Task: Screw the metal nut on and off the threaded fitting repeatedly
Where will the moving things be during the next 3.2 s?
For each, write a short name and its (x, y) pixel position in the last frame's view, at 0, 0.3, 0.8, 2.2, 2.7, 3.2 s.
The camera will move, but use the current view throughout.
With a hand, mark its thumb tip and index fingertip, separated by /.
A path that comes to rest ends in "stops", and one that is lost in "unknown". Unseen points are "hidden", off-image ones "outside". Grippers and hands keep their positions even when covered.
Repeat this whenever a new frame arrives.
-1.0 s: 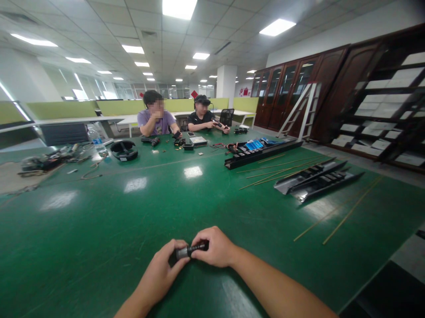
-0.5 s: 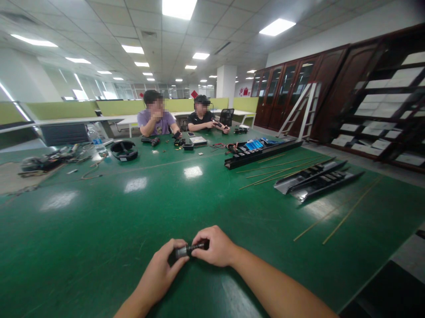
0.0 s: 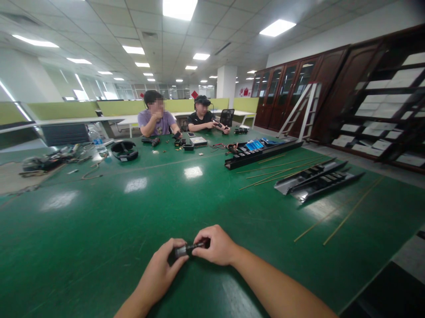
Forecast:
metal nut: (197, 246) (199, 244) (200, 242) (203, 243) (203, 243) (200, 255)
right hand: (194, 253)/(195, 248) (196, 251)/(196, 247) (198, 250)/(198, 244) (197, 254)/(197, 248) (197, 254)/(197, 249) (190, 267)/(193, 262)

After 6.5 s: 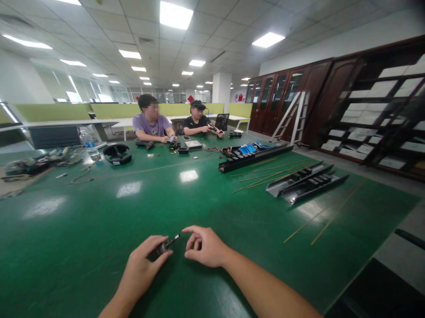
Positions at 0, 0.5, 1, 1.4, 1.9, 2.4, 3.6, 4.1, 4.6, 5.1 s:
black and silver threaded fitting: (161, 248) (166, 254) (169, 257) (170, 258) (170, 259) (169, 259) (168, 260) stops
metal nut: (168, 244) (174, 250) (180, 253) (181, 254) (182, 255) (183, 254) (186, 252) (187, 252) (189, 250) (191, 248)
left hand: (170, 251)/(169, 240) (171, 260)/(173, 242) (174, 264)/(175, 247) (174, 263)/(175, 249) (175, 264)/(176, 251) (175, 263)/(176, 250) (173, 263)/(173, 251) stops
right hand: (185, 259)/(182, 233) (181, 265)/(177, 242) (182, 263)/(177, 252) (183, 261)/(177, 256) (181, 262)/(179, 257) (181, 261)/(180, 257) (182, 261)/(183, 256) (183, 259)/(184, 255) stops

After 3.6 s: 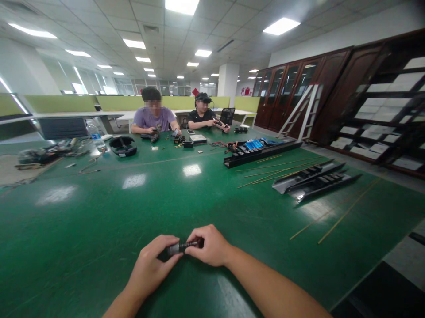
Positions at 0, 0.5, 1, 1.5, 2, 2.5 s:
metal nut: (191, 244) (192, 243) (193, 242) (196, 240) stops

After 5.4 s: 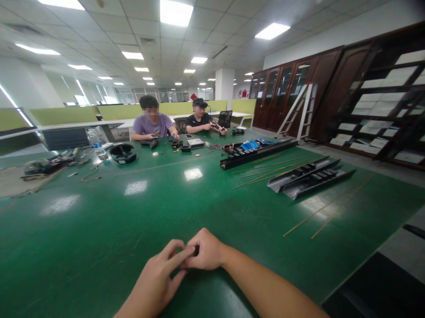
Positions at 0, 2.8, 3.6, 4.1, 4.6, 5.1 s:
black and silver threaded fitting: hidden (139, 260) (170, 253) stops
left hand: (177, 269)/(192, 254) (154, 264)/(156, 253) (176, 257)/(178, 243) (176, 257)/(176, 248) stops
right hand: (181, 268)/(187, 263) (185, 259)/(182, 247) (185, 259)/(180, 242) (184, 257)/(179, 246) (182, 257)/(178, 251) (183, 255)/(179, 251)

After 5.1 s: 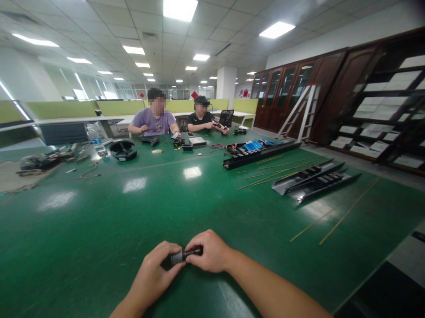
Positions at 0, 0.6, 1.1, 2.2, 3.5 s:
black and silver threaded fitting: (176, 258) (176, 257) (174, 257) (172, 254) (169, 252)
metal nut: (189, 253) (190, 252) (191, 249) (195, 244) (198, 243)
left hand: (181, 262)/(181, 253) (181, 261)/(180, 252) (179, 260)/(178, 251) (176, 258)/(175, 248) (175, 256)/(174, 246)
right hand: (189, 260)/(184, 255) (189, 261)/(187, 253) (190, 259)/(189, 252) (192, 252)/(192, 247) (193, 251)/(193, 246)

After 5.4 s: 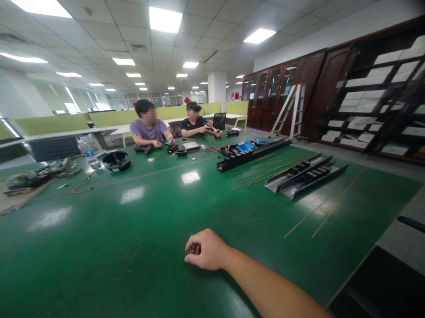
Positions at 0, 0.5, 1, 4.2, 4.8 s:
right hand: (186, 261)/(186, 255) (185, 263)/(185, 257) (182, 272)/(182, 264) (184, 265)/(182, 256) (188, 260)/(181, 236)

